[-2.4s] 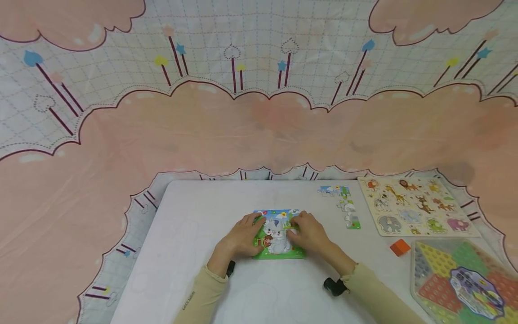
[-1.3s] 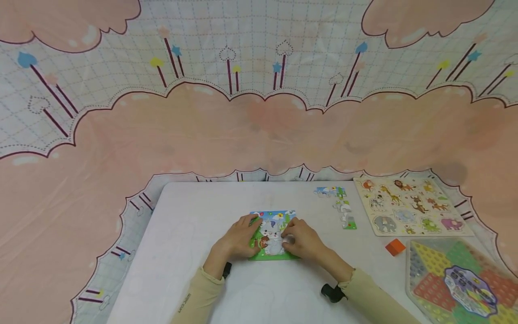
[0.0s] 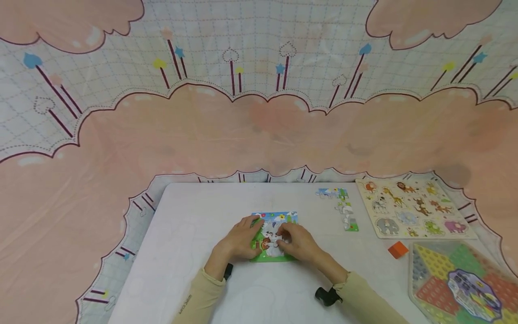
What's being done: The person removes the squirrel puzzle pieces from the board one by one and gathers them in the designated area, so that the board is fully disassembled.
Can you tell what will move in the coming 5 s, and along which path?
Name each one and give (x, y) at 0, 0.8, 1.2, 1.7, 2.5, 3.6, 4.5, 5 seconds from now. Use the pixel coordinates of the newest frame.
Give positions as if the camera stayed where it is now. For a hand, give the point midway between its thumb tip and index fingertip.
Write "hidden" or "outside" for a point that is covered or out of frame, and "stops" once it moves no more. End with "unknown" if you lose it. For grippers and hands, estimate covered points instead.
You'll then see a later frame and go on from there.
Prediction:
squirrel face puzzle piece: (275, 231) (282, 226) (293, 221) (299, 219) (311, 213) (330, 209) stops
right hand: (272, 240) (285, 227) (293, 223) (298, 220) (309, 215) (330, 208) (324, 212) (325, 216)

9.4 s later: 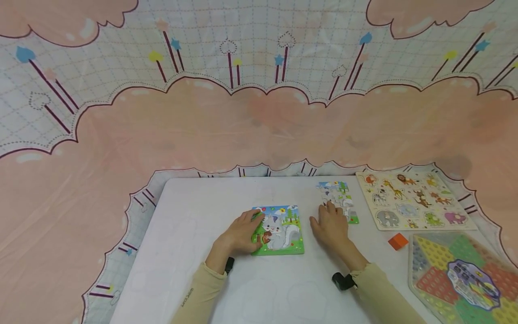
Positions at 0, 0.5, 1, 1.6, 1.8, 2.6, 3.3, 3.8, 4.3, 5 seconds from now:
squirrel body puzzle piece: (276, 241) (276, 241) (276, 241) (276, 241) (276, 241) (276, 241) (277, 242) (280, 240) (291, 233) (304, 229)
right hand: (311, 213) (311, 213) (293, 217) (275, 239) (273, 242) (273, 242) (272, 245) (277, 240) (286, 233) (300, 229)

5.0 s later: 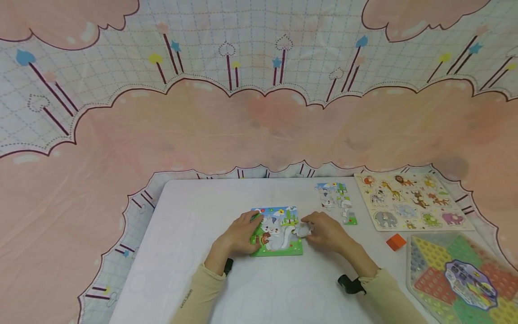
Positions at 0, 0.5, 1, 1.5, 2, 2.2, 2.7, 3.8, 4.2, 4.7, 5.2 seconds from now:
squirrel body puzzle piece: (303, 230) (302, 231) (301, 231) (317, 223) (327, 216) stops
right hand: (299, 230) (297, 232) (295, 232) (312, 222) (323, 217) (324, 216) (325, 217) (325, 217) (324, 215) (299, 215) (273, 219)

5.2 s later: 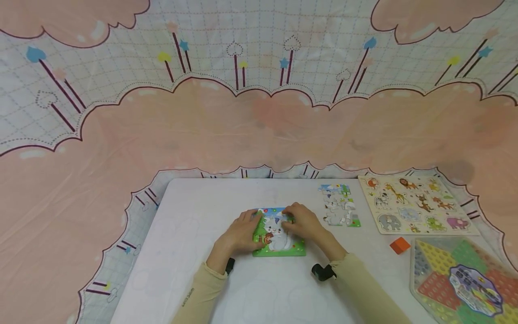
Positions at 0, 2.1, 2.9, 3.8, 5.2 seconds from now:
green tree puzzle piece: (261, 225) (260, 222) (261, 221) (262, 217) (309, 195)
right hand: (276, 219) (259, 217) (258, 216) (261, 213) (305, 198)

